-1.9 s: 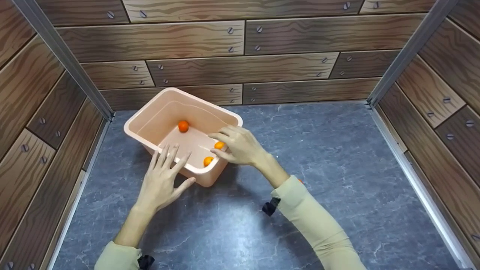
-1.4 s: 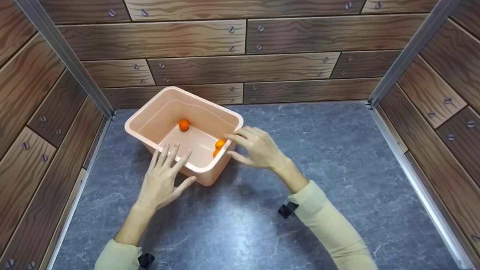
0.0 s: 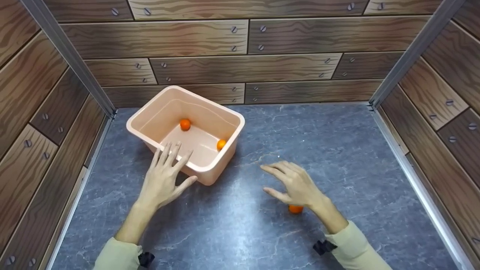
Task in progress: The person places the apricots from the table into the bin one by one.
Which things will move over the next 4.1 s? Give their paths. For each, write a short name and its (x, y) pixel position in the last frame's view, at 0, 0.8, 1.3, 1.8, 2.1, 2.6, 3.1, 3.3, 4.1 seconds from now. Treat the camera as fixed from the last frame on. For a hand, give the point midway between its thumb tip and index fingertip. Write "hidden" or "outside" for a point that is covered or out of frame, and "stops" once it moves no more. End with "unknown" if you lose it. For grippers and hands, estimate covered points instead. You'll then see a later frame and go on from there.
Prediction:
orange apricot: (295, 208) (295, 208) (295, 208) (295, 208) (295, 206) (294, 206) (287, 199) (284, 194) (268, 181)
right hand: (268, 180) (284, 193) (289, 202) (292, 206) (293, 207) (293, 208) (287, 202) (285, 198) (269, 186)

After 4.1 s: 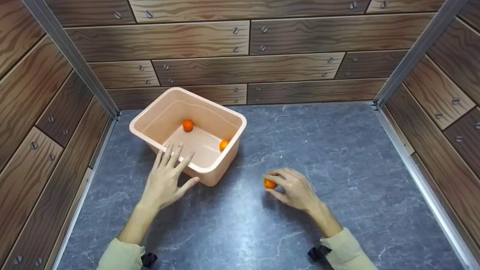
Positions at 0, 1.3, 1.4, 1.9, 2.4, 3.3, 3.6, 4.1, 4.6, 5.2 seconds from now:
orange apricot: (270, 182) (237, 163) (235, 158) (222, 149) (217, 148) (209, 158) stops
right hand: (271, 186) (239, 166) (237, 163) (225, 153) (218, 151) (221, 155) (228, 159) (245, 170) (263, 176) (284, 182)

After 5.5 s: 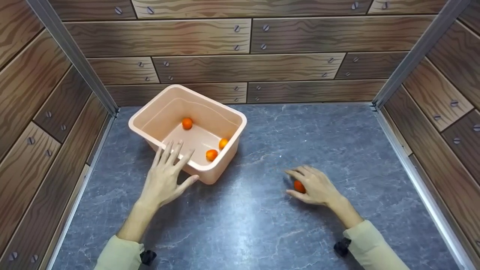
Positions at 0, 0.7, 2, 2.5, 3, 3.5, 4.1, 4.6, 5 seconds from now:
deep orange apricot: (299, 186) (299, 185) (290, 175) (275, 170) (259, 161) (244, 153) (228, 145) (219, 143) (217, 142)
right hand: (291, 184) (299, 187) (291, 178) (277, 173) (261, 165) (246, 156) (231, 148) (221, 147) (221, 146)

